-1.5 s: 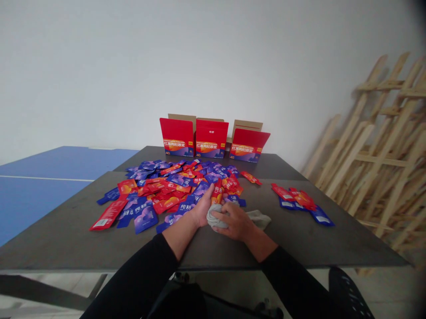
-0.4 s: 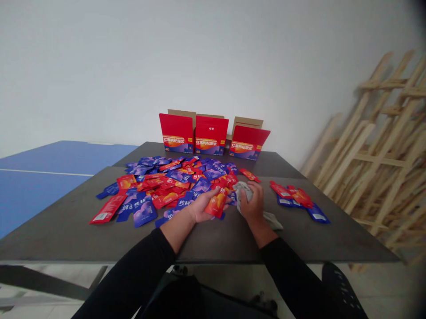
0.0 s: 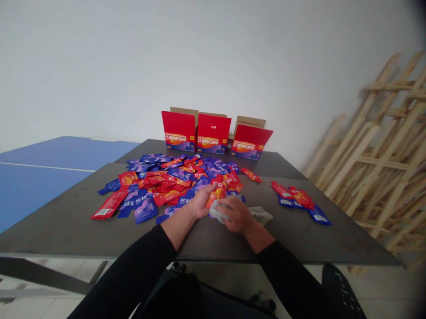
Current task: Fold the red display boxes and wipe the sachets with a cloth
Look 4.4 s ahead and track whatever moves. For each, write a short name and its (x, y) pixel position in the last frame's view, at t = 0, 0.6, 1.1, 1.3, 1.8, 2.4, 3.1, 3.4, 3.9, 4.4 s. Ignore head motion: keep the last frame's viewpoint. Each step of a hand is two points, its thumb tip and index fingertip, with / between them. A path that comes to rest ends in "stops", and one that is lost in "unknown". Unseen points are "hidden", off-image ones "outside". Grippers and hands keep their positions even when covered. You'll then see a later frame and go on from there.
grey cloth: (236, 213) (246, 204) (252, 204) (251, 203) (237, 214) (242, 207) (237, 212) (236, 213) (245, 206) (247, 209)
red sachet: (216, 197) (220, 210) (216, 195) (218, 189) (216, 191) (220, 209) (220, 201) (221, 196) (220, 209) (216, 198)
left hand: (218, 185)/(226, 188) (225, 196)/(231, 197) (214, 183)/(224, 187) (218, 188)/(220, 186) (214, 180)/(226, 186) (226, 191)/(235, 200) unknown
right hand: (223, 216)/(215, 209) (236, 197)/(233, 190) (241, 194)/(240, 185) (241, 194)/(240, 186) (220, 218)/(215, 211) (231, 200)/(229, 193) (225, 211)/(221, 202) (221, 214)/(213, 210) (235, 197)/(231, 189) (233, 197)/(233, 189)

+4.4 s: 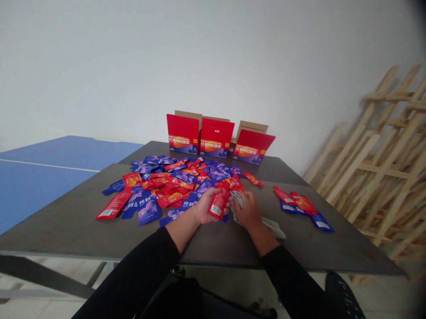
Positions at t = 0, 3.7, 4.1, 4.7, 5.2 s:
red sachet: (253, 180) hidden (262, 180) (232, 199) (220, 188)
left hand: (222, 191)/(230, 195) (230, 194)/(235, 195) (230, 193)/(234, 194) (232, 198)/(236, 198) (222, 186)/(218, 182)

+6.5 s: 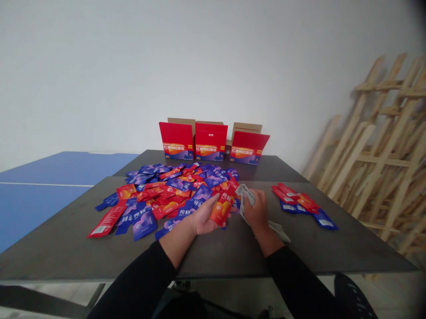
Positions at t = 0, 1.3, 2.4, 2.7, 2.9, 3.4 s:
grey cloth: (253, 208) (250, 208) (252, 208) (238, 220) (238, 220) (250, 212)
red sachet: (224, 206) (217, 196) (224, 206) (219, 199) (223, 201) (225, 212)
left hand: (221, 195)/(233, 203) (220, 197)/(221, 191) (221, 196)/(233, 203) (218, 192)/(228, 203) (224, 199)/(230, 209) (227, 201)/(232, 214)
right hand: (245, 197)/(245, 190) (243, 197)/(243, 191) (244, 196)/(244, 191) (224, 219)/(219, 212) (222, 220)/(218, 212) (242, 196)/(242, 192)

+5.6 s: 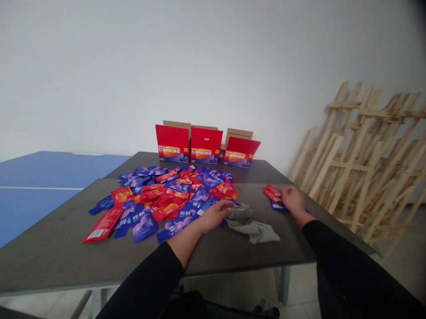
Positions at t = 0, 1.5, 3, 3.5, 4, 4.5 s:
grey cloth: (252, 226) (252, 226) (235, 221) (242, 223) (247, 218) (236, 223)
red sachet: hidden (233, 195) (218, 198) (220, 206) (223, 216) (215, 201)
left hand: (233, 210)/(236, 206) (217, 190)/(226, 196) (213, 191)/(225, 196) unknown
right hand: (274, 187)/(272, 190) (239, 181)/(237, 183) (216, 227)/(210, 221) (225, 210)/(219, 206) (237, 200)/(233, 194) (223, 220)/(217, 216)

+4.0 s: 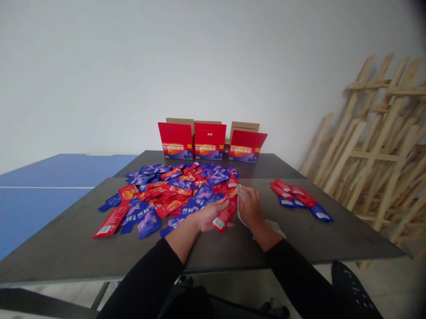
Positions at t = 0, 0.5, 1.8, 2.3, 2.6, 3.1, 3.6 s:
grey cloth: (252, 215) (239, 220) (247, 212) (244, 221) (247, 220) (250, 212) (237, 217)
red sachet: (226, 213) (217, 198) (213, 195) (218, 207) (222, 215) (223, 214) (218, 198)
left hand: (230, 203)/(235, 197) (217, 189)/(226, 189) (217, 191)/(220, 187) unknown
right hand: (241, 196)/(237, 190) (226, 217)/(219, 213) (238, 201)/(235, 195) (222, 219)/(215, 216) (230, 207)/(224, 203) (240, 198)/(236, 192) (223, 221)/(217, 217)

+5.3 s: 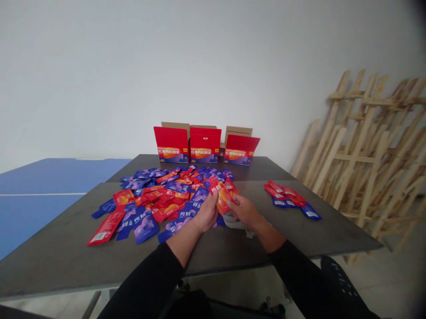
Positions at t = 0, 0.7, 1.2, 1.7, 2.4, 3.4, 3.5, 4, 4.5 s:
grey cloth: (241, 222) (241, 222) (241, 222) (241, 222) (241, 222) (241, 216) (242, 216) (255, 209) (252, 214)
red sachet: (222, 197) (269, 192) stops
blue sachet: hidden hidden hidden hidden (222, 202) (218, 202) (219, 201) (223, 211) (216, 202)
left hand: (219, 192)/(224, 189) (227, 202)/(225, 192) (227, 207)/(228, 198) (226, 207)/(228, 199) (219, 194)/(230, 200) (215, 192)/(225, 201) (217, 193)/(229, 202) (224, 200)/(229, 200) (212, 190)/(224, 196)
right hand: (230, 198)/(230, 203) (271, 196)/(275, 196) (242, 191)/(244, 194) (215, 177)/(218, 182) (230, 197)/(231, 203) (216, 219)/(211, 214) (216, 217)/(212, 214) (234, 197)/(231, 193) (222, 213)/(218, 210)

